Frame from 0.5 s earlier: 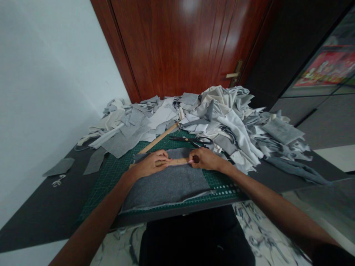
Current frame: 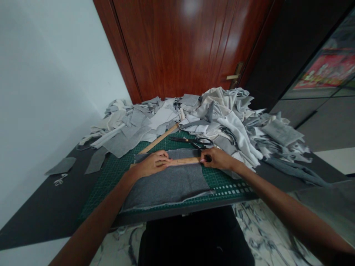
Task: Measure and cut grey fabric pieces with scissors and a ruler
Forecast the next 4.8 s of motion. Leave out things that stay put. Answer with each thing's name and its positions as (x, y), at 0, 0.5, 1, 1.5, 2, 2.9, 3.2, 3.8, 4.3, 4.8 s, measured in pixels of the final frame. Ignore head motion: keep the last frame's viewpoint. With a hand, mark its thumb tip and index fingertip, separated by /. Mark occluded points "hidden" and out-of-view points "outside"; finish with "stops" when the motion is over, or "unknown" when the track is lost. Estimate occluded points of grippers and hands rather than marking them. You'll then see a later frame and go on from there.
pink tailor's chalk: (202, 161) (181, 163) (178, 161) (158, 167) (157, 167) (176, 158) (173, 161) (144, 168) (153, 167) (176, 156)
left hand: (169, 166)/(172, 164) (167, 161)/(174, 161) (159, 161)/(162, 162) (155, 160)/(156, 166) (155, 159)/(160, 158) (153, 158)/(158, 161) (144, 160)/(149, 164) (141, 161)/(148, 160) (143, 161)/(144, 165) (145, 162)/(147, 166)
right hand: (204, 163)/(203, 163) (178, 167)/(183, 166) (175, 163)/(178, 164) (158, 168)/(157, 169) (159, 169)/(157, 169) (173, 162)/(177, 161) (172, 164)/(173, 165) (144, 170)/(143, 170) (153, 170)/(151, 170) (172, 160)/(176, 160)

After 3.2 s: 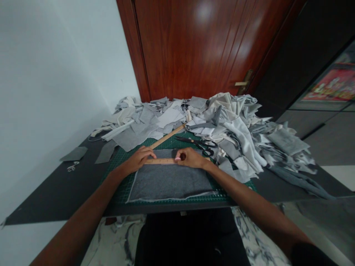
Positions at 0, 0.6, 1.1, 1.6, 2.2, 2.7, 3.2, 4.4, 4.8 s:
pink tailor's chalk: (178, 159) (150, 163) (158, 163) (181, 155) (180, 152) (158, 158) (142, 163) (154, 162) (167, 156)
left hand: (150, 155)/(155, 160) (147, 156)/(154, 156) (149, 156)/(149, 160) (151, 158)/(153, 162) (189, 171)/(182, 160) (191, 171)/(181, 166) (185, 172)/(184, 161) (188, 171)/(183, 168) (189, 170)/(181, 162)
right hand: (176, 162)/(178, 163) (150, 165)/(149, 165) (158, 166)/(157, 165) (178, 158)/(181, 158) (178, 153)/(181, 155) (158, 160)/(157, 160) (142, 165)/(142, 165) (156, 165)/(155, 164) (168, 157)/(167, 158)

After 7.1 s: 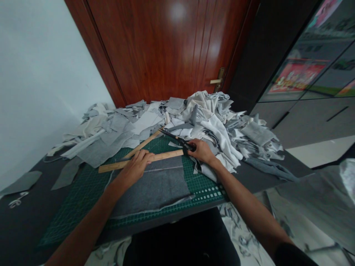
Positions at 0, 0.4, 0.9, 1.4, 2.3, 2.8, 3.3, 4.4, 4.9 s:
wooden ruler: (144, 160) (148, 145) (146, 149) stops
black tailor's scissors: (182, 142) (192, 128) (192, 138) (204, 157) (194, 164) (195, 164) (192, 169) stops
left hand: (149, 161)/(154, 157) (150, 145)/(158, 141) (184, 200)/(191, 184) (186, 204)/(192, 184) (185, 204)/(191, 185) (177, 205)/(191, 191) (173, 202)/(186, 188) stops
right hand: (188, 151)/(187, 145) (188, 141)/(189, 138) (188, 150)/(193, 152) (216, 164)/(224, 160) (213, 166)/(217, 165) (215, 165)/(216, 167) (212, 167)/(214, 170) (211, 174)/(215, 168) (211, 174)/(215, 168)

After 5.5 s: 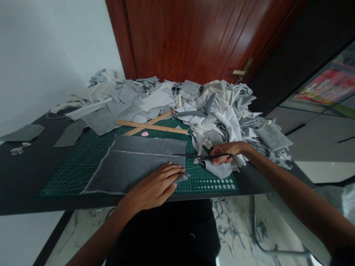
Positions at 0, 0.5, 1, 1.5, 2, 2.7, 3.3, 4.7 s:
black tailor's scissors: (200, 157) (201, 152) (201, 153) (200, 155) (195, 156) (190, 157) stops
left hand: (177, 185)/(189, 176) (177, 185)/(189, 177) (176, 185)/(188, 177) (177, 185)/(189, 176) (176, 185)/(187, 176) (175, 191)/(187, 189) stops
right hand: (216, 167)/(220, 161) (215, 160)/(219, 156) (215, 160)/(218, 157) (213, 162)/(217, 159) (211, 158)/(212, 161) (204, 157)/(204, 164) stops

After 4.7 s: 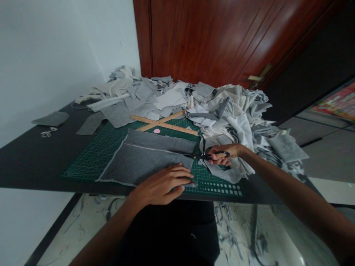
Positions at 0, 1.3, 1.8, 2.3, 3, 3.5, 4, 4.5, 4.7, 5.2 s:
black tailor's scissors: (199, 157) (197, 155) (197, 151) (196, 155) (196, 156) (196, 156) (189, 155) (186, 154) stops
right hand: (211, 159)/(212, 164) (207, 164)/(215, 158) (208, 159)/(217, 154) (208, 163)/(214, 158) (210, 159)/(212, 162) (210, 159)/(212, 163) (201, 159)/(204, 163) (199, 156)/(201, 161) (197, 157)/(201, 161) (196, 162)/(203, 160)

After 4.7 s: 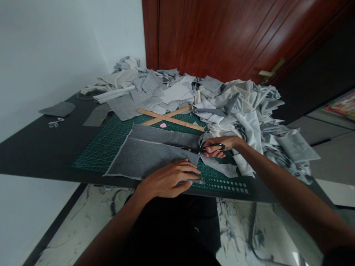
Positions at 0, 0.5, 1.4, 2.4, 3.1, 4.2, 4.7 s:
right hand: (205, 152)/(208, 157) (203, 158)/(210, 156) (203, 158)/(211, 156) (202, 160)/(211, 157) (202, 161)/(210, 156) (203, 159)/(212, 155) (202, 163)/(211, 159)

